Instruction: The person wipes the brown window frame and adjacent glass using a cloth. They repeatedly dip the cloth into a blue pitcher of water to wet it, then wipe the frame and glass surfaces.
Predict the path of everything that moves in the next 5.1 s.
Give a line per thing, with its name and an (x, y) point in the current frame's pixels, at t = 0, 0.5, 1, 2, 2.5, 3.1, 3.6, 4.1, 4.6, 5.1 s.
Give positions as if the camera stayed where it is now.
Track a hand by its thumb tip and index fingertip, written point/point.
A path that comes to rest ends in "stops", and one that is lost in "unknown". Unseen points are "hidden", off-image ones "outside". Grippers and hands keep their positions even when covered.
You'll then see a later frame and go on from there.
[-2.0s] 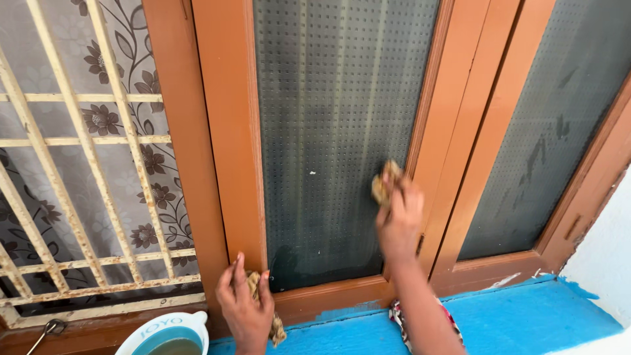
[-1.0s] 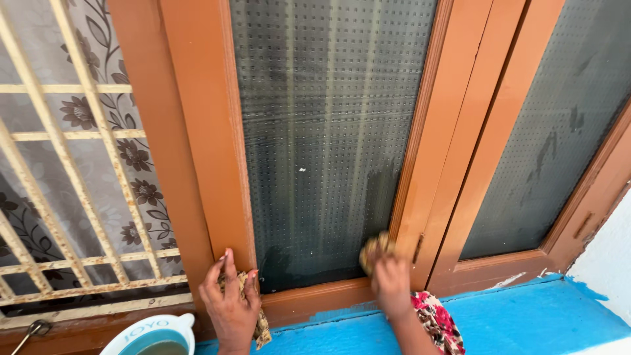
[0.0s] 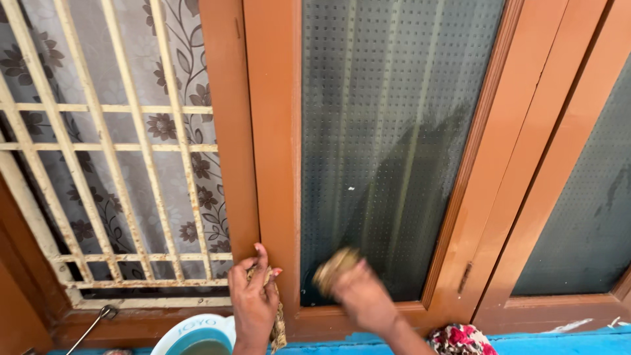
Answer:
dark brown wet cloth: (336, 270) (321, 160) (312, 198) (311, 76) (314, 33) (313, 268) (455, 53) (388, 44) (440, 196) (397, 51)
light tan patterned cloth: (276, 318) (275, 318) (276, 305) (233, 242) (233, 244) (243, 251) (234, 238) stops
left hand: (269, 277)/(263, 245) (269, 282)/(268, 246) (267, 284)/(267, 246) (262, 187)/(267, 143) (260, 189)/(269, 141) (271, 198)/(275, 160) (289, 194)/(304, 154) (291, 194)/(299, 157) stops
right hand: (349, 289)/(336, 270) (317, 190)/(310, 171) (311, 230)/(304, 197) (297, 122)/(299, 81) (308, 84)/(302, 34) (307, 287)/(302, 268) (434, 87)/(433, 61) (371, 86)/(376, 45) (414, 216)/(435, 196) (369, 96)/(380, 54)

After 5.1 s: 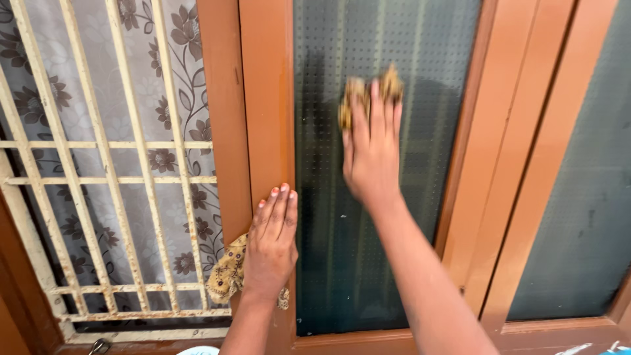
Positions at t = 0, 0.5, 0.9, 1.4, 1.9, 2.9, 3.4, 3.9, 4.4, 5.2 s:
dark brown wet cloth: (370, 99) (313, 267) (325, 343) outside hidden hidden hidden hidden hidden hidden
light tan patterned cloth: (231, 270) (231, 283) (274, 354) (304, 354) (324, 143) (303, 81) (300, 158) (377, 66) (425, 105) (427, 139)
left hand: (283, 228)/(292, 191) (281, 241)/(292, 205) (278, 273)/(292, 230) (303, 296)/(282, 259) (292, 228)/(270, 188) (283, 236)/(267, 198) (282, 234)/(270, 199) (325, 182)/(323, 136) (390, 167)/(387, 120) (386, 165)/(388, 122)
right hand: (350, 133)/(358, 98) (319, 296)/(304, 280) outside (328, 341)/(334, 304) (325, 174)/(328, 141) (293, 107)/(299, 73) (287, 184)/(296, 151) (364, 93)/(389, 49) (421, 137)/(437, 99) (424, 165)/(440, 133)

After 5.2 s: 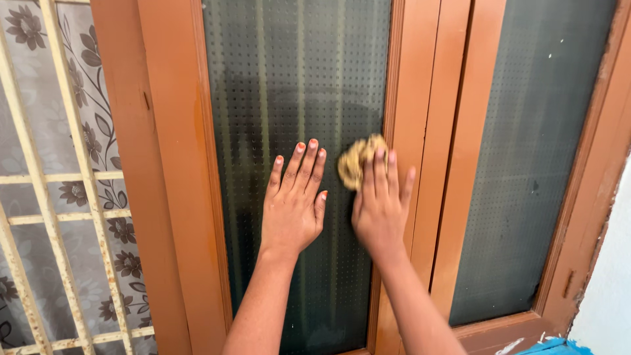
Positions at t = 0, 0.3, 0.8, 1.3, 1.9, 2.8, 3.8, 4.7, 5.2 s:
light tan patterned cloth: (361, 162) (359, 270) (357, 179) (356, 310) (320, 191) (247, 200) outside (353, 343) (290, 352)
left hand: (324, 191)/(321, 149) (323, 199)/(321, 157) (279, 267)/(275, 226) (277, 268)/(274, 230) (243, 277)/(237, 237) (225, 280)/(205, 243) (250, 345)/(251, 308) outside/(248, 342) outside/(247, 340)
right hand: (362, 187)/(372, 156) (358, 295)/(365, 270) (362, 198)/(369, 169) (355, 331)/(364, 306) (318, 215)/(319, 191) (255, 224)/(248, 194) outside outside/(354, 340) outside/(301, 351)

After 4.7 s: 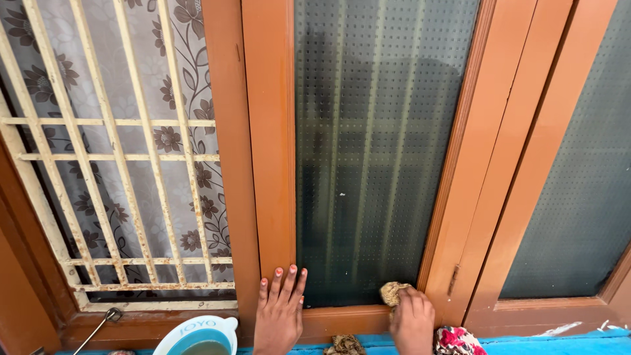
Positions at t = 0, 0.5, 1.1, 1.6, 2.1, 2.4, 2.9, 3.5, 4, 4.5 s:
dark brown wet cloth: (345, 346) (345, 346) (345, 346) (345, 346) (345, 346) (345, 346) (345, 346) (345, 346) outside outside
light tan patterned cloth: (395, 293) (335, 287) (346, 166) (323, 295) (377, 310) (330, 312) (347, 317) (410, 337) outside outside
left hand: (300, 299)/(302, 270) (302, 298)/(300, 268) (304, 300)/(298, 270) (319, 316)/(295, 271) (309, 304)/(297, 271) (305, 301)/(301, 272) (301, 301)/(300, 273) (296, 321)/(302, 281) outside/(294, 332) outside/(192, 354)
right hand: (392, 308)/(397, 292) (351, 307)/(345, 290) (344, 190)/(344, 170) (317, 320)/(309, 301) (370, 314)/(372, 306) (335, 330)/(330, 310) (338, 327)/(339, 312) (412, 343)/(413, 327) outside/(348, 339) (321, 353)/(323, 345)

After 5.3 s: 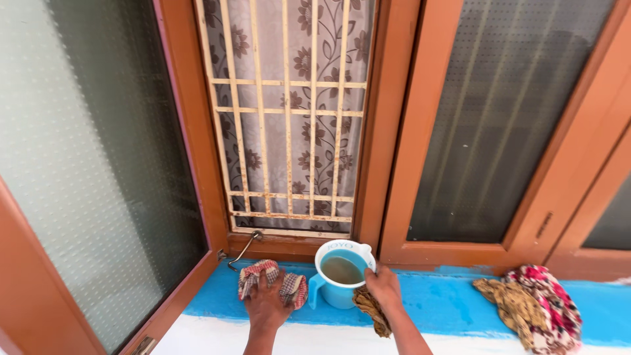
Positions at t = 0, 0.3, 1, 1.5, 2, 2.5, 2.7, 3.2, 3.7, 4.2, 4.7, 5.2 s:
dark brown wet cloth: (371, 310) (415, 330) (473, 346) (496, 345) (378, 339) (268, 348) (242, 345) (263, 307) (295, 304) (283, 300) (261, 280) (260, 250)
blue pitcher with white rim: (343, 273) (387, 287) (461, 298) (477, 301) (481, 301) (481, 301) (481, 301) (481, 301) (493, 294) (481, 281) (339, 261) (311, 253)
red and beige checked cloth: (272, 283) (283, 289) (391, 289) (402, 294) (415, 285) stops
left hand: (293, 307)/(283, 271) (300, 309)/(296, 291) (402, 307)/(399, 293) (394, 301)/(394, 277) (324, 290)/(328, 273) (225, 295)/(233, 280) (199, 299)/(207, 287) (267, 317)/(248, 271) (301, 301)/(294, 273) (284, 293)/(274, 265) (261, 269)/(249, 247) (257, 241)/(253, 224)
right hand: (368, 268)/(371, 264) (415, 285)/(419, 281) (483, 305)/(491, 309) (499, 296)/(516, 300) (374, 284)/(378, 287) (263, 299)/(267, 300) (238, 299)/(243, 300) (285, 281)/(281, 271) (455, 298)/(471, 279) (475, 293)/(471, 278) (362, 280)/(350, 273) (313, 265)/(311, 247)

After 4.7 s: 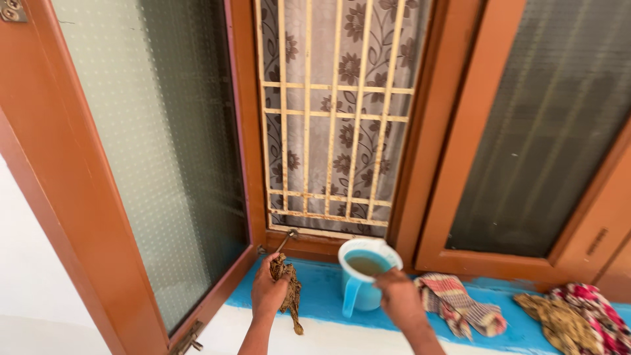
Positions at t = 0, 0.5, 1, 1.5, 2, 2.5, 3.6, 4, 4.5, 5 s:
dark brown wet cloth: (287, 288) (286, 259) (298, 229) (295, 220) (259, 116) (253, 179) (257, 188) (241, 51) (248, 137) (216, 14)
blue pitcher with white rim: (368, 272) (339, 263) (342, 254) (342, 254) hidden hidden hidden hidden hidden hidden
left hand: (286, 278)/(275, 255) (282, 249)/(278, 231) (293, 218)/(274, 216) (285, 212)/(286, 211) (243, 173)/(240, 133) (248, 170)/(244, 138) (246, 170)/(244, 140) (242, 124)/(231, 90) (243, 130)/(231, 96) (208, 96)/(192, 52)
right hand: (389, 293)/(377, 285) (340, 275)/(337, 257) (317, 228)/(315, 223) (290, 224)/(292, 200) (265, 129)/(271, 107) (265, 196)/(258, 194) (265, 196)/(266, 195) (246, 78)/(240, 64) (261, 162)/(253, 153) (217, 54)/(219, 26)

